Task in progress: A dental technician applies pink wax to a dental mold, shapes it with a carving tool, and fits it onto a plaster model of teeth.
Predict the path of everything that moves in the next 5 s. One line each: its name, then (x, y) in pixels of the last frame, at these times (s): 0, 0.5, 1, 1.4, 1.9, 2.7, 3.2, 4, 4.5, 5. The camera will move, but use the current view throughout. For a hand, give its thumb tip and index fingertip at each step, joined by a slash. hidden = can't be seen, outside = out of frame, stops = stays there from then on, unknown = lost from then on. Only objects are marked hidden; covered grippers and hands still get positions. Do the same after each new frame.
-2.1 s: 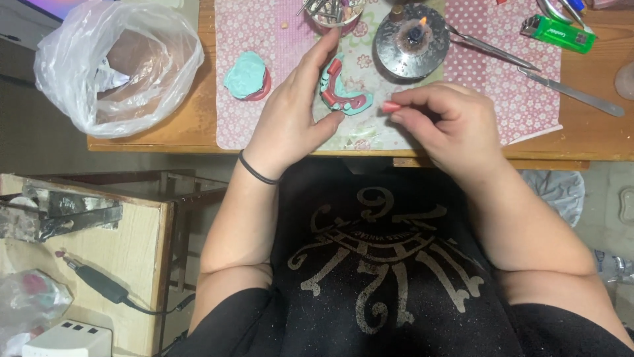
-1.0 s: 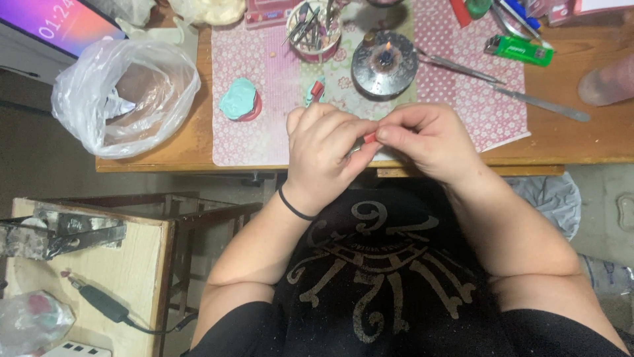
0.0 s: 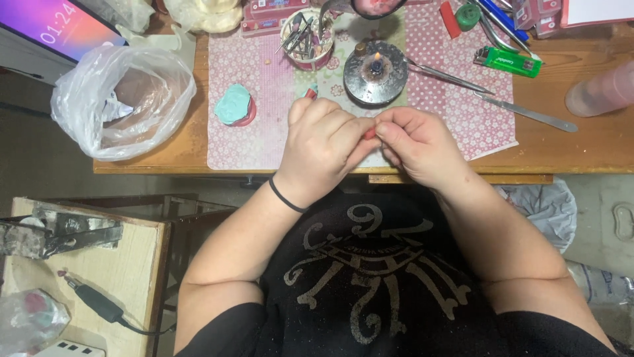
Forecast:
teal lower dental model with wax blocks: (310, 94) (310, 94) (310, 94) (310, 94) (290, 118) (291, 117) (291, 114) (292, 111) (305, 127) (215, 120)
small red wax piece: (369, 132) (368, 136) (372, 132) (389, 57) (331, 123) (330, 121) (334, 122) (334, 121) (334, 126) (251, 105)
left hand: (379, 135)/(372, 125) (372, 137)/(367, 129) (366, 158)/(344, 138) (334, 150)/(296, 88) (332, 141)/(292, 66) (332, 139)/(294, 64) (330, 141)/(300, 64) (330, 142)/(300, 64) (321, 146)/(296, 83) (263, 138)/(212, 93)
right hand: (380, 125)/(370, 134) (384, 141)/(376, 122) (373, 137)/(371, 129) (392, 61)/(392, 51) (337, 124)/(335, 122) (336, 131)/(323, 110) (332, 126)/(337, 120) (337, 127)/(333, 121) (346, 128)/(345, 117) (319, 151)/(320, 105)

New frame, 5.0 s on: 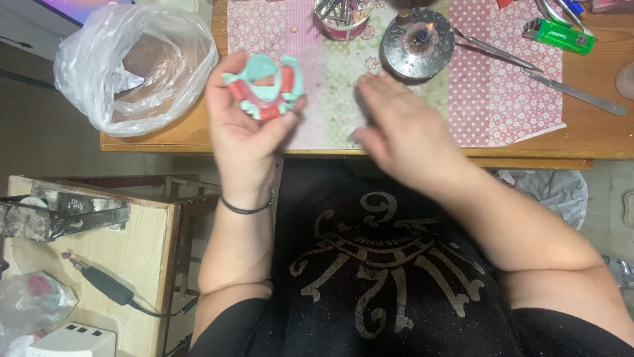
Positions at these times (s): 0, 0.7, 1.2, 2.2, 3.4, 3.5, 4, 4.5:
teal lower dental model with wax blocks: (266, 93) (282, 98) (370, 69) (354, 76) (343, 72) (342, 72) (325, 75) (327, 72)
small red wax piece: (287, 78) (299, 83) (386, 56) (377, 65) (370, 52) (370, 51) hidden hidden
translucent alcohol torch bottle: (626, 79) (626, 79) outside (421, 99) (404, 104) (410, 102) (384, 111) (379, 108)
left hand: (296, 117)/(245, 63) (305, 126)/(251, 74) (371, 102)/(347, 29) (349, 102)/(335, 34) (365, 98)/(323, 45) (363, 96)/(322, 44) (356, 88)/(302, 51) (348, 86)/(306, 51)
right hand: (352, 133)/(355, 82) (444, 145)/(448, 132) outside (403, 125)/(441, 81) (381, 133)/(421, 89) (384, 133)/(430, 85) (360, 152)/(400, 93) (353, 140)/(392, 92)

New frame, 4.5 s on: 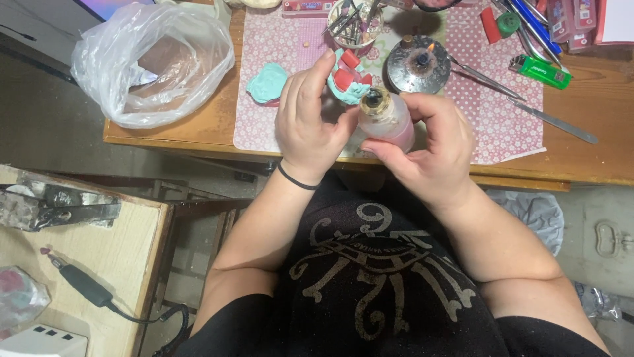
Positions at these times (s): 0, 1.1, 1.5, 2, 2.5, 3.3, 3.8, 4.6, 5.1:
teal lower dental model with wax blocks: (347, 78) (343, 80) (327, 85) (236, 88) (167, 118) (182, 110) (162, 112) (161, 104) (282, 86)
teal upper dental model with wax rim: (267, 84) (267, 84) (267, 84) (267, 84) (260, 86) (491, 134) (507, 118) stops
translucent alcohol torch bottle: (385, 119) (426, 109) outside outside stops
left hand: (360, 96)/(327, 60) (361, 97)/(319, 54) (352, 111)/(307, 53) (268, 112)/(200, 52) (190, 138)/(121, 84) (203, 132)/(146, 77) (183, 130)/(124, 80) (187, 133)/(130, 66) (257, 98)/(280, 79)
right hand: (364, 143)/(402, 102) (404, 134)/(448, 88) outside outside/(630, 105) (265, 125)/(253, 75) (515, 104)/(519, 106) (437, 142)/(431, 134) (249, 182)/(229, 170) (310, 80)/(297, 71)

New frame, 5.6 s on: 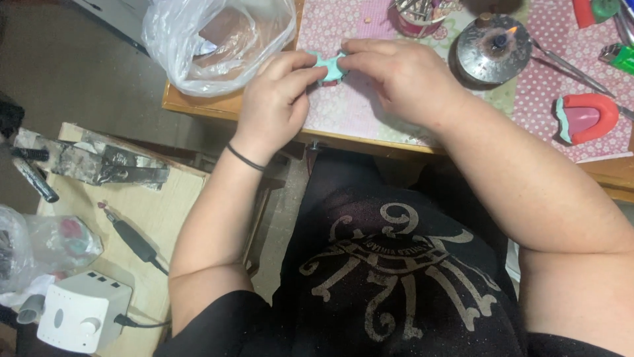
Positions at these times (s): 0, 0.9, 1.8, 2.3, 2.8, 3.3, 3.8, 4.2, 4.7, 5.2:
teal lower dental model with wax blocks: (328, 67) (328, 66) (328, 68) (329, 66) (342, 60) stops
teal upper dental model with wax rim: (586, 118) (586, 118) (586, 118) (586, 118) (586, 118) (564, 134) (478, 105) (428, 103) (442, 90) (442, 90)
metal wax carving tool: (573, 71) (573, 71) (573, 71) (573, 71) (573, 71) (573, 71) (573, 71) (568, 72) (579, 66) (554, 64)
round metal alcohol lamp: (492, 50) (492, 50) (492, 50) (492, 50) (492, 50) (492, 50) (492, 50) (492, 50) (492, 50) (505, 49)
cup of dental burs: (421, 12) (421, 12) (421, 12) (421, 12) (421, 12) (421, 12) (421, 12) (421, 12) (421, 12) (439, 9)
left hand: (300, 86)/(322, 70) (304, 79)/(323, 76) (305, 82)/(323, 72) (305, 79)/(321, 79) (311, 96)/(329, 75) (456, 124)/(484, 115) (496, 120)/(494, 65) (418, 130)/(441, 78) (446, 75)/(442, 9) (433, 40)/outside
right hand: (352, 79)/(339, 65) (353, 81)/(344, 71) (352, 83)/(336, 72) (364, 88)/(341, 75) (500, 99)/(494, 78) (564, 153)/(593, 97) (458, 142)/(514, 51) (585, 85)/(595, 79) (587, 79)/(608, 44) (490, 85)/(559, 50)

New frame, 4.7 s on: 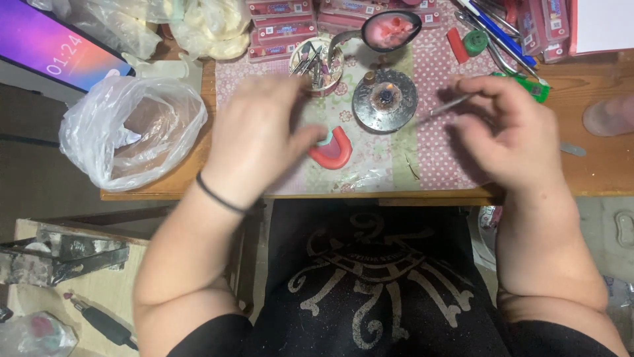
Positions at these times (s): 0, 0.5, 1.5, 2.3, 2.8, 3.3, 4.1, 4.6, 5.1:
metal wax carving tool: (451, 104) (433, 103) (456, 120) (461, 119) stops
round metal alcohol lamp: (384, 100) (392, 95) (393, 87) stops
cup of dental burs: (317, 64) (328, 69) (321, 77) stops
black ladle of pink wax: (391, 30) (394, 38) (400, 53) stops
left hand: (335, 137)/(316, 82) (326, 99)/(345, 9) (338, 130)/(340, 98) (350, 164)/(351, 144) (349, 165)/(349, 145) (351, 166)/(345, 152) stops
right hand: (457, 118)/(463, 87) (385, 130)/(430, 94) (472, 129)/(447, 121) unknown

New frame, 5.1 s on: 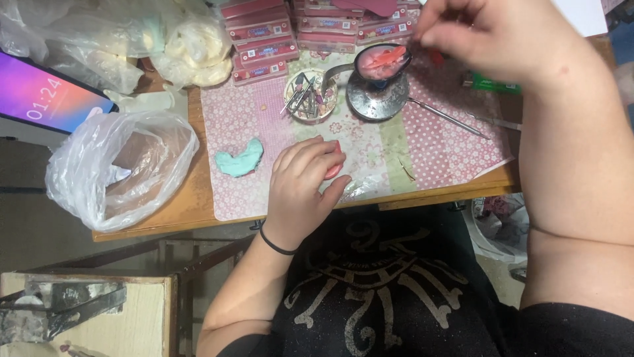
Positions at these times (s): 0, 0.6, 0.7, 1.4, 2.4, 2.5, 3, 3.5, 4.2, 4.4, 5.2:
teal upper dental model with wax rim: (332, 163) (332, 163) (332, 163) (322, 159) (326, 120) (330, 115) (332, 122) (338, 131) (365, 149) (368, 157) (368, 159)
metal wax carving tool: (447, 117) (447, 117) (447, 117) (435, 109) (453, 83) (456, 85) (457, 84) (463, 87) (417, 140) stops
left hand: (349, 174)/(341, 159) (348, 173)/(340, 160) (348, 173)/(340, 160) (351, 181)/(298, 143) (346, 146)/(300, 88) (343, 136)/(304, 87) (352, 146)/(309, 86) (343, 161)/(331, 103) (375, 189)/(357, 116) (383, 184)/(374, 130) (378, 179)/(369, 140)
right hand: (418, 44)/(414, 44) (432, 31)/(416, 32) (459, 19)/(455, 27) (456, 134)/(444, 126) (449, 73)/(430, 75) (452, 72)/(430, 75) (442, 78)/(430, 75) (445, 78)/(437, 84) (375, 164)/(401, 161) stops

